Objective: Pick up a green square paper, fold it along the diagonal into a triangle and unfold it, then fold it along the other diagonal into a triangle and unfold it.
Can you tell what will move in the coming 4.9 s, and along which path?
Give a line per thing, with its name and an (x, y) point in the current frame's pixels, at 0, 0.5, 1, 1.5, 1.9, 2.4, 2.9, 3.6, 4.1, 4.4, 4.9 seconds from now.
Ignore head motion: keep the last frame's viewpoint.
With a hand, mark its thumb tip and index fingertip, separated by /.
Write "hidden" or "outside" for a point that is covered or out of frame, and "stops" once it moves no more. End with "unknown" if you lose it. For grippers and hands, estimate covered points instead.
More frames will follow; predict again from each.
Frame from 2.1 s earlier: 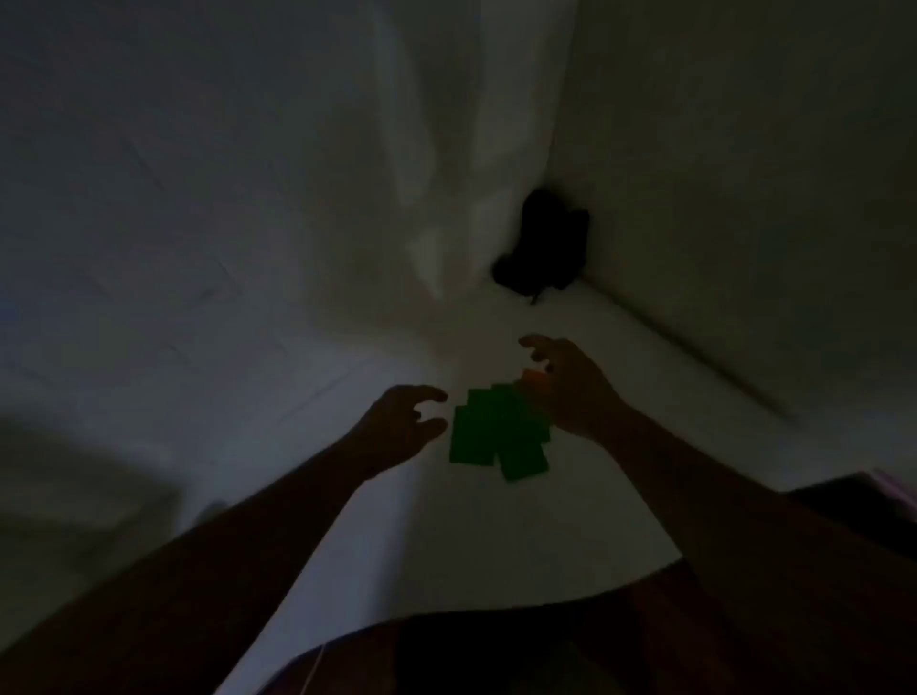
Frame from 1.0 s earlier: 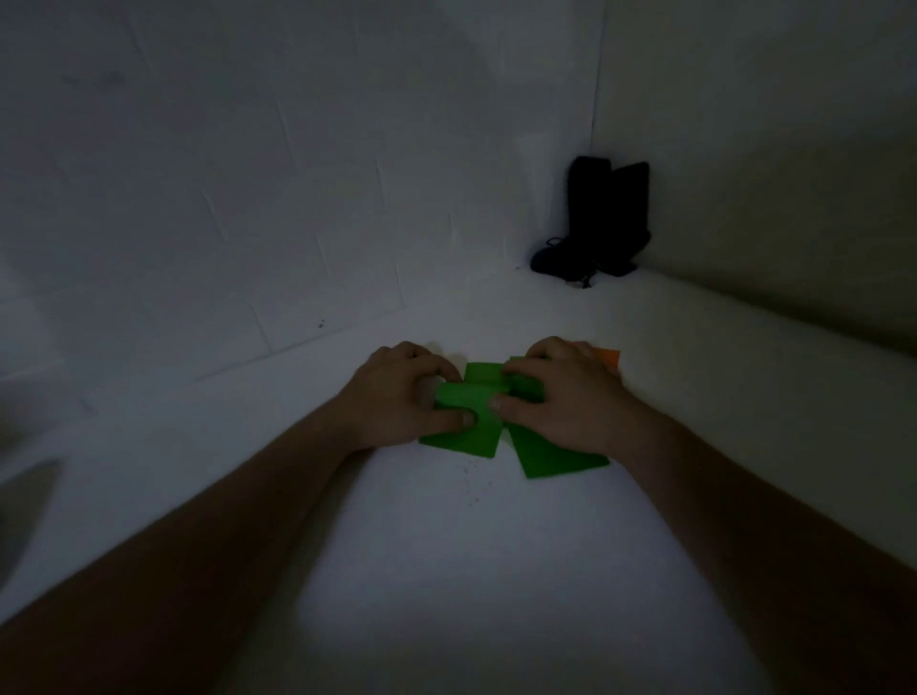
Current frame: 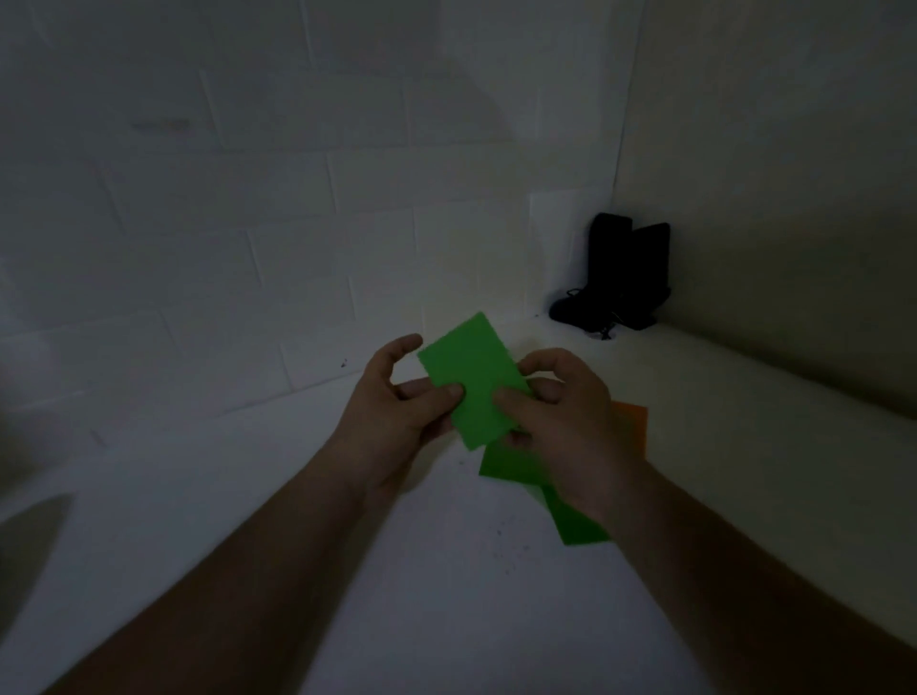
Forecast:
green paper sheet: (476, 378) (492, 378) (477, 375) (496, 383) (512, 377) (525, 356) (525, 352) (537, 387) (519, 411) (524, 422) (530, 422)
left hand: (459, 394)/(427, 345) (477, 414)/(479, 377) (440, 389)/(461, 366) (452, 386)/(463, 369) (449, 386)/(458, 378) (479, 386)/(475, 377) (476, 374)/(475, 360) (485, 392)/(488, 366) (489, 398)/(470, 332) (494, 405)/(493, 366) (477, 390)/(477, 373)
right hand: (496, 393)/(512, 374) (510, 400)/(534, 344) (540, 389)/(520, 318) (503, 419)/(491, 388) (509, 412)/(513, 401) (525, 376)/(528, 381) (527, 367)/(535, 381) (519, 395)/(528, 379) (522, 398)/(520, 375) (523, 400)/(521, 386) (534, 396)/(529, 387)

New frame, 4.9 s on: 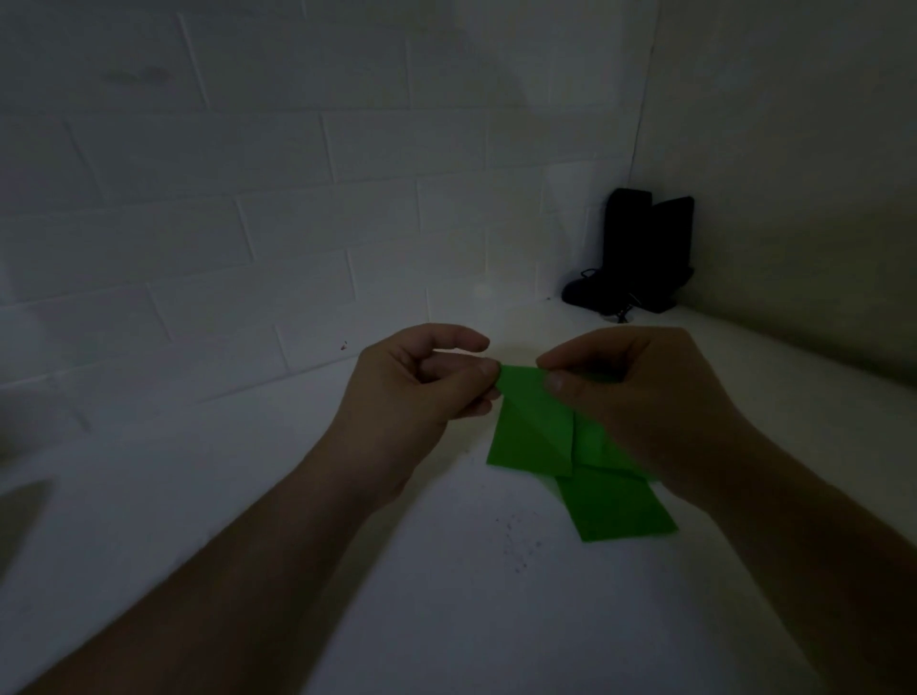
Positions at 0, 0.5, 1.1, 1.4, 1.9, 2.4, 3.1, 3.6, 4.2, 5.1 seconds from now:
left hand: (485, 370)/(484, 350) (480, 362)/(473, 341) (463, 349)/(460, 332) (500, 364)/(482, 328) (514, 390)/(480, 327) (535, 412)/(511, 354) (536, 454)/(538, 366) (515, 384)/(523, 373) (494, 362)/(499, 363) (468, 335)/(477, 356)
right hand: (548, 377)/(543, 366) (547, 373)/(545, 362) (541, 380)/(543, 360) (545, 369)/(549, 356) (540, 379)/(543, 372) (550, 366)/(554, 360) (554, 359)/(561, 351) (537, 377)/(545, 364) (537, 380)/(543, 366) (535, 381)/(532, 376)

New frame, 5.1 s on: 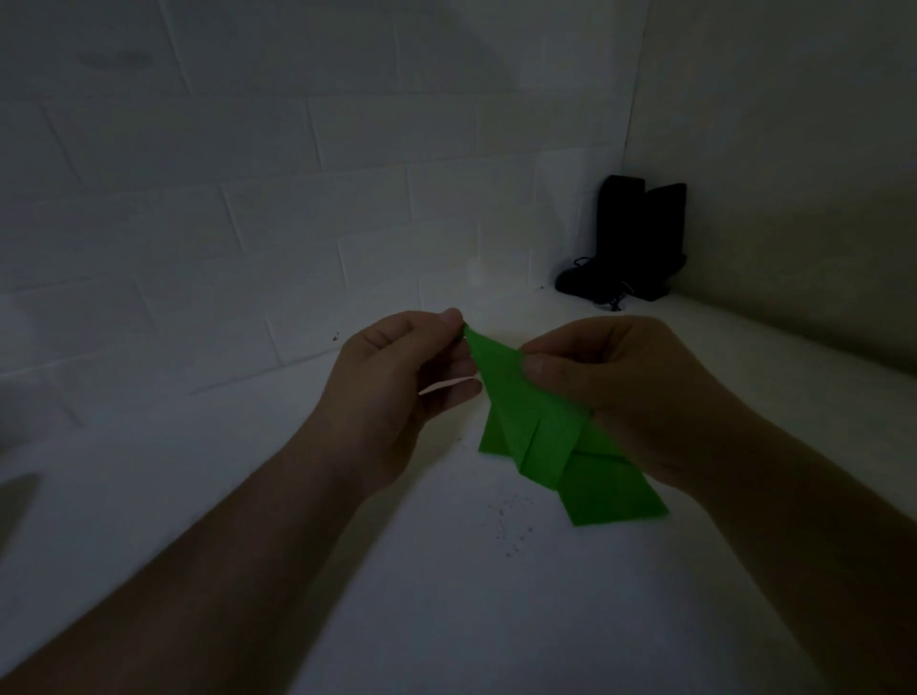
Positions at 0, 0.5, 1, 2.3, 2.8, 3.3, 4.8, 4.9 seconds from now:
green paper sheet: (533, 406) (541, 388) (551, 376) (523, 414) (523, 419) (527, 420) (543, 427) (546, 421)
left hand: (458, 322)/(467, 343) (511, 382)/(521, 395) (528, 411)/(535, 413) (481, 354)/(489, 369) (462, 338)/(468, 366) (468, 338)/(475, 365) (509, 385)/(517, 395) (512, 387)/(519, 405)
right hand: (525, 366)/(522, 362) (539, 346)/(538, 343) (552, 331)/(553, 327) (518, 369)/(519, 362) (515, 381)/(511, 371) (518, 381)/(513, 371) (526, 369)/(529, 374) (527, 362)/(531, 369)

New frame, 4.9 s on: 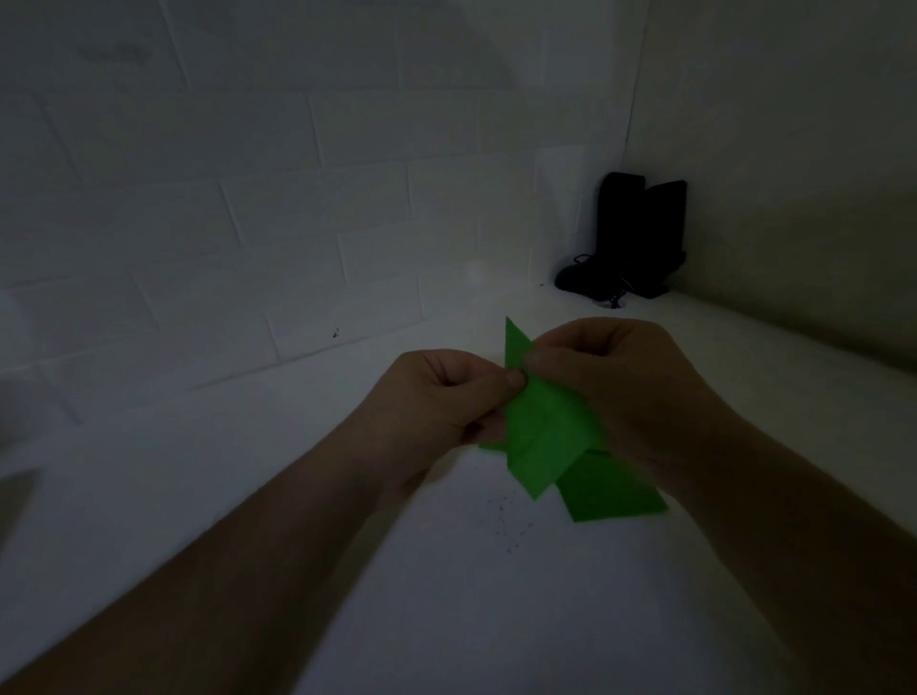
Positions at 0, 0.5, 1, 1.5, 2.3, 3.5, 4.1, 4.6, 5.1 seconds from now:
green paper sheet: (546, 417) (568, 388) (536, 394) (546, 403) (541, 399) (523, 329) (528, 331) (503, 427) (514, 334)
left hand: (512, 384)/(519, 401) (518, 413)/(515, 434) (507, 363)/(508, 394) (516, 388)/(518, 402) (516, 382)/(517, 401) (473, 375)/(486, 333) (481, 353)/(487, 335) (507, 397)/(466, 270) (374, 288)/(406, 280)
right hand: (528, 359)/(531, 365) (561, 329)/(562, 328) (545, 340)/(543, 350) (522, 366)/(527, 330) (529, 340)/(548, 298) (549, 390)/(518, 324) (526, 359)/(534, 341) (527, 394)/(492, 346) (553, 340)/(553, 327)

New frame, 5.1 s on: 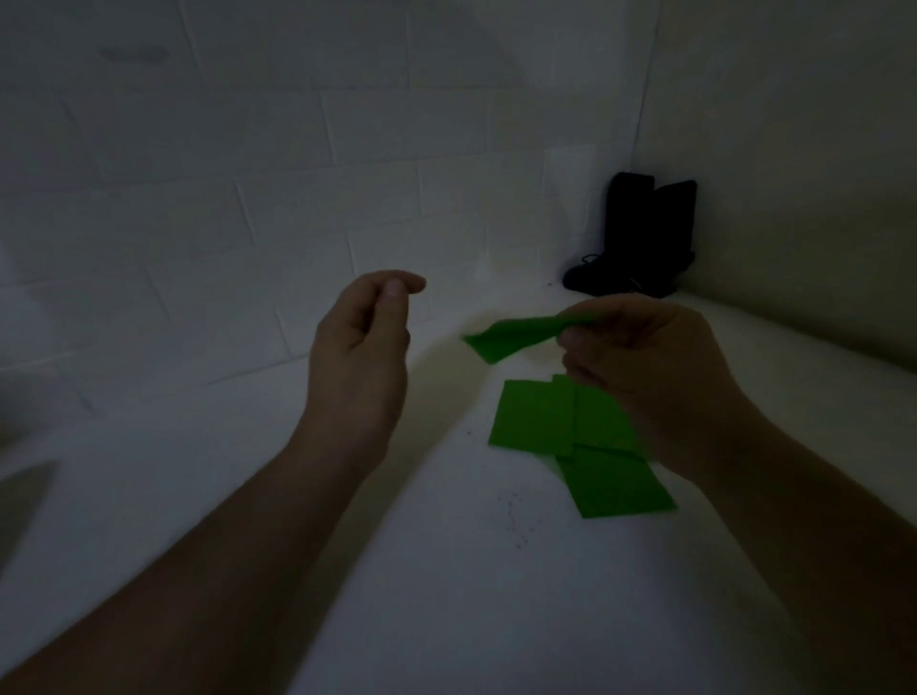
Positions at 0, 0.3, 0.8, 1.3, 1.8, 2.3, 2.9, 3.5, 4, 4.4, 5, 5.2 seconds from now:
green paper sheet: (526, 332) (518, 321) (514, 314) (520, 316) (513, 313) (514, 318) (521, 320) (509, 320) (519, 321) stops
left hand: (387, 286)/(418, 278) (514, 375)/(502, 292) (494, 349)/(492, 329) (483, 333)/(482, 334) (475, 330)/(476, 329) (478, 336)/(463, 317) (487, 342)/(476, 321) (518, 351)/(483, 302) (495, 341)/(479, 282) (512, 356)/(489, 285) (519, 361)/(495, 296) (519, 357)/(498, 302)
right hand: (564, 338)/(564, 325) (559, 337)/(559, 318) (549, 342)/(548, 334) (564, 326)/(554, 332) (561, 345)/(557, 350) (554, 342)/(567, 324) (548, 345)/(561, 308) (535, 346)/(562, 294) (548, 341)/(573, 288) (551, 346)/(573, 286) (525, 363)/(552, 282) (525, 355)/(555, 279)

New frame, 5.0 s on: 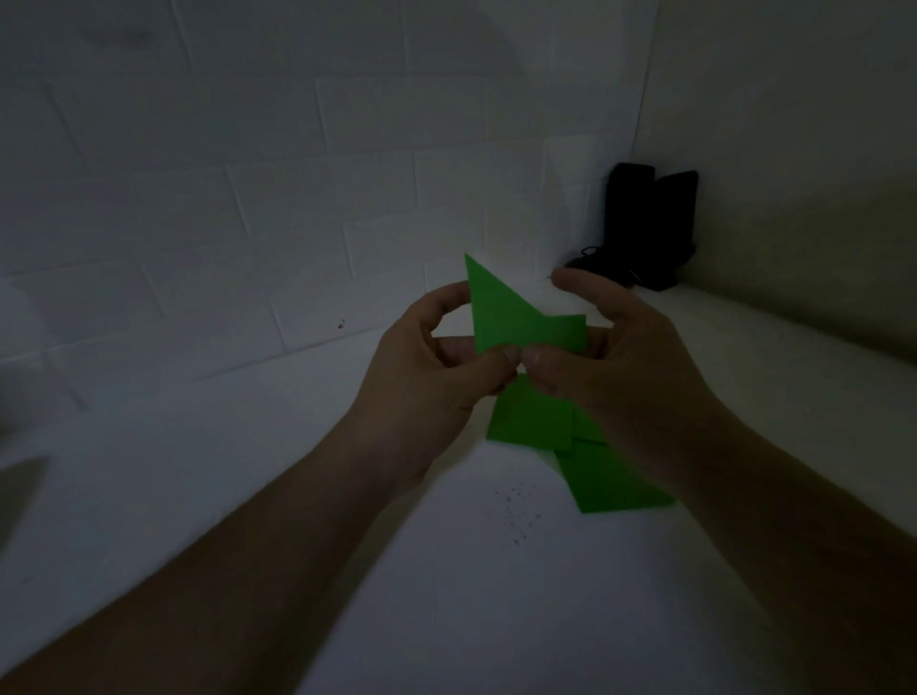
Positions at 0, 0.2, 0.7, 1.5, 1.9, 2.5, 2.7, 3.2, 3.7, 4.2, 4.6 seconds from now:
green paper sheet: (513, 320) (516, 314) (501, 312) (506, 309) (507, 315) (519, 353) (537, 353) (531, 347) (524, 343) (513, 336) (513, 349)
left hand: (518, 354)/(492, 287) (517, 349)/(496, 293) (501, 343)/(479, 291) (492, 336)/(455, 288) (473, 339)/(449, 296) (491, 370)/(497, 343) (502, 356)/(512, 329) (497, 351)/(504, 306) (512, 348)/(487, 279) (476, 338)/(473, 270) (454, 332)/(487, 326)
right hand: (524, 355)/(551, 273) (524, 348)/(554, 270) (542, 342)/(582, 257) (553, 344)/(583, 270) (552, 344)/(571, 286) (522, 373)/(515, 334) (508, 383)/(520, 326) (509, 374)/(508, 369) (511, 370)/(526, 376) (540, 348)/(563, 301) (519, 376)/(511, 372)

